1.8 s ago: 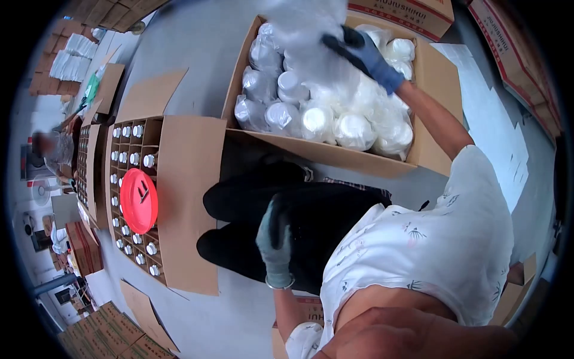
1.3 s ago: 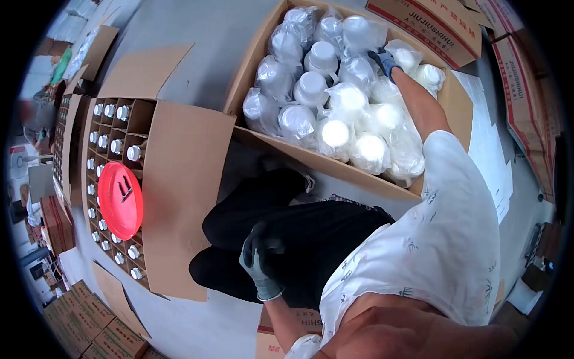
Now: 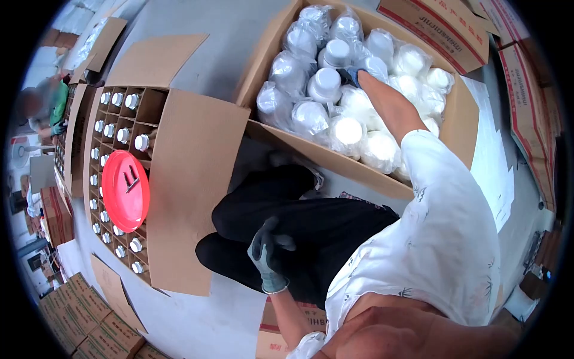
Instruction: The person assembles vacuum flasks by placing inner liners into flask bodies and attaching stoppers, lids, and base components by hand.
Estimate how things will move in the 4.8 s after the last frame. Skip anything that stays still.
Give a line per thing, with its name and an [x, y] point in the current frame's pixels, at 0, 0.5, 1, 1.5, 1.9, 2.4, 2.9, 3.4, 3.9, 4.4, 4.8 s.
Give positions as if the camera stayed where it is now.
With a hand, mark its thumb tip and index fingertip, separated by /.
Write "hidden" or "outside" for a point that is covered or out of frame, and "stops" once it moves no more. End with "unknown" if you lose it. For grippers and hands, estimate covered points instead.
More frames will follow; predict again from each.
white flask with gold band: [325, 86] [325, 86] [324, 83] [269, 230] [284, 263] [286, 265] [288, 265] stops
clear plastic bag: [347, 27] [347, 27] [347, 27] [347, 27] [347, 27] [347, 27] [347, 27] [347, 27] [300, 60] [204, 125] [174, 163]
left hand: [265, 232]/[272, 219] [268, 233]/[275, 219] [272, 240]/[268, 222] [240, 279]/[210, 258] [284, 287]/[259, 280] [275, 291]/[253, 282] [276, 293]/[255, 281] [249, 300]/[243, 288] [207, 236]/[176, 216] [202, 227]/[165, 185] [165, 210]/[160, 201]
right hand: [332, 72]/[333, 74] [332, 67]/[340, 61] [326, 87]/[311, 54] [323, 29]/[297, 26] [367, 77]/[365, 56] [372, 82]/[373, 88] [377, 84]/[380, 86] [350, 37]/[354, 36] outside/[147, 4] [68, 170]/[66, 152] [141, 196]/[121, 178]

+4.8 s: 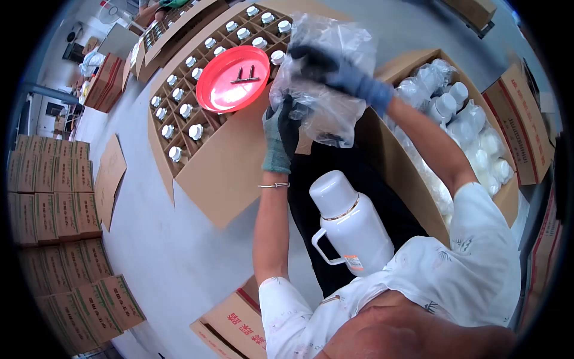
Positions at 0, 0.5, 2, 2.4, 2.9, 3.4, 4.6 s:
white flask with gold band: [352, 226] [352, 226] [449, 97] [431, 119] stops
white flask body with handle: [440, 110] [440, 110] [440, 110] [440, 110] [440, 110] [396, 107] [365, 185]
clear plastic bag: [327, 81] [315, 141] [450, 92] [431, 119] stops
white cup lid: [445, 105] [445, 105] [445, 105] [445, 105] [445, 105] [409, 49] [412, 114]
left hand: [293, 104]/[292, 96] [280, 195]/[284, 190] [404, 240]/[409, 220] [400, 205]/[399, 193] [395, 195]/[395, 189] [435, 171]/[417, 128] [323, 206]/[321, 190]
right hand: [303, 71]/[292, 49] [340, 159]/[333, 143] [442, 116]/[445, 111] [422, 135]/[421, 138] [439, 112]/[438, 113] [458, 177]/[453, 141] [389, 144]/[371, 126]

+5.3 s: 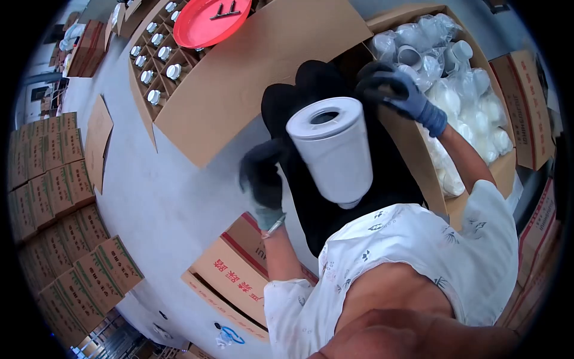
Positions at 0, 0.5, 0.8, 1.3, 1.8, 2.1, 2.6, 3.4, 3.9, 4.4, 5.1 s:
white flask body with handle: [334, 157] [334, 157] [337, 161] [337, 157] [328, 158] [322, 150] [312, 141] [339, 167] [302, 202] [290, 159] [275, 143]
round white flask base: [325, 118] [325, 118] [313, 116] [280, 43] [382, 40] hidden hidden [423, 63] stops
silver glass liner: outside outside outside outside outside outside outside [269, 86] [283, 110] [295, 130] [328, 149]
left hand: [269, 158]/[269, 135] [275, 153]/[282, 130] [312, 151]/[289, 111] [267, 81]/[281, 65] [329, 104]/[327, 68] [330, 107]/[332, 78] [316, 92]/[319, 72] [219, 87]/[221, 66] [288, 210]/[266, 192] [293, 178]/[281, 159] [244, 153]/[241, 135]
right hand: [367, 108]/[355, 89] [359, 98]/[349, 79] [343, 146]/[321, 117] [308, 73]/[288, 31] [393, 42]/[389, 32] [385, 30]/[389, 18] outside [340, 118]/[324, 73] [355, 195]/[338, 149] [318, 180]/[277, 107] [360, 178]/[350, 126]

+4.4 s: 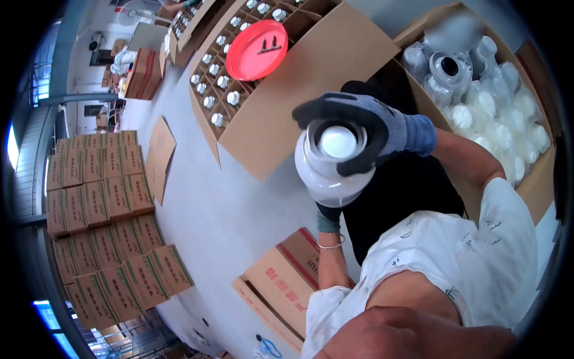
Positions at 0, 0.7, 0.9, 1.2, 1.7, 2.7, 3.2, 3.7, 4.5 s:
white flask body with handle: [334, 169] [321, 156] [382, 174] [378, 172] [375, 169] [375, 169] [375, 169] [375, 169] [384, 184]
round white flask base: [448, 68] [448, 68] [448, 68] [441, 52] [354, 57] [314, 70] [308, 82] [324, 98] [366, 150]
silver glass liner: [337, 144] [366, 159] [375, 164] [367, 151] [368, 157] [368, 157] [368, 157] [368, 157] hidden
left hand: [343, 190]/[331, 173] [296, 164]/[293, 150] [374, 147]/[365, 138] [368, 131]/[360, 118] [385, 107]/[366, 64] [345, 92]/[313, 65] [299, 105]/[287, 85] [292, 108]/[298, 89] [359, 178]/[353, 146]
right hand: [341, 173]/[305, 120] [391, 181]/[378, 135] [423, 124]/[414, 106] [438, 65]/[431, 44] [353, 68]/[336, 39] [329, 77]/[313, 66] [358, 61]/[348, 73] [346, 102]/[348, 87] [368, 124]/[354, 116]

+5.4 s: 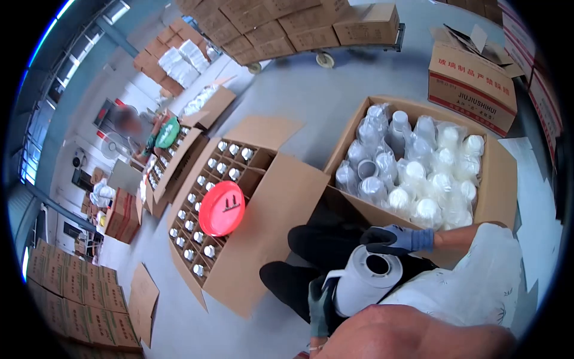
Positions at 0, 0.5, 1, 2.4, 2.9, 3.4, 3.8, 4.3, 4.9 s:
white flask body with handle: [364, 285] [368, 279] [350, 251] [290, 297] [291, 295] [293, 302] [277, 276] [308, 276] [344, 285]
round white flask base: [375, 266] [390, 252] [375, 229] [274, 275] [274, 275] [297, 283] [284, 255] hidden hidden
metal two-prong key: [231, 204] [231, 204] [231, 204] [226, 207] [244, 235] [284, 283] [251, 236] [224, 192] [236, 206]
left hand: [328, 284]/[323, 273] [338, 288]/[333, 274] [330, 272]/[332, 255] [254, 304]/[258, 296] [259, 300]/[262, 293] [271, 291]/[271, 285] [252, 297]/[248, 290] [282, 280]/[282, 263] [314, 292]/[303, 282]
right hand: [368, 253]/[359, 243] [371, 248]/[360, 247] [353, 238]/[335, 232] [227, 210]/[221, 203] [229, 229]/[228, 231] [295, 276]/[281, 284] [286, 251]/[283, 255] [221, 198]/[223, 195] [369, 166]/[366, 155]

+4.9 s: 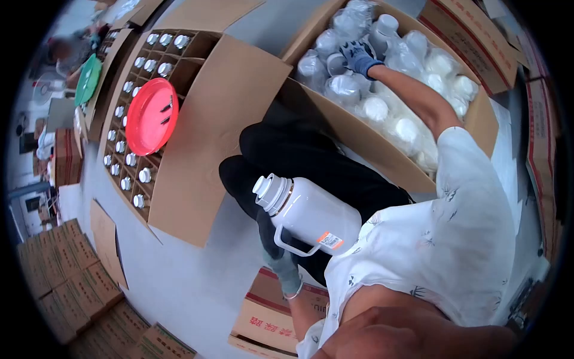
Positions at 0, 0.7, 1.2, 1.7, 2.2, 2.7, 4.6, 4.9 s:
white flask body with handle: [312, 215] [324, 215] [324, 219] [323, 221] [313, 217] stops
white cup lid: [337, 64] [286, 185] [291, 186] [275, 196] [266, 189] stops
clear plastic bag: [348, 23] [348, 23] [348, 23] [348, 23] [348, 23] [328, 24] [223, 121] [234, 147]
left hand: [279, 233]/[264, 218] [295, 231]/[274, 213] [309, 241]/[280, 228] [317, 246]/[305, 227] [268, 247]/[265, 225] [199, 169]/[200, 154] [203, 147]/[191, 138] [242, 202]/[234, 193]
right hand: [343, 62]/[341, 49] [293, 181]/[271, 173] [281, 202]/[269, 176] [269, 212]/[261, 195] [320, 58]/[320, 51] [308, 20]/[302, 24] [225, 99]/[211, 88] [269, 126]/[257, 113]

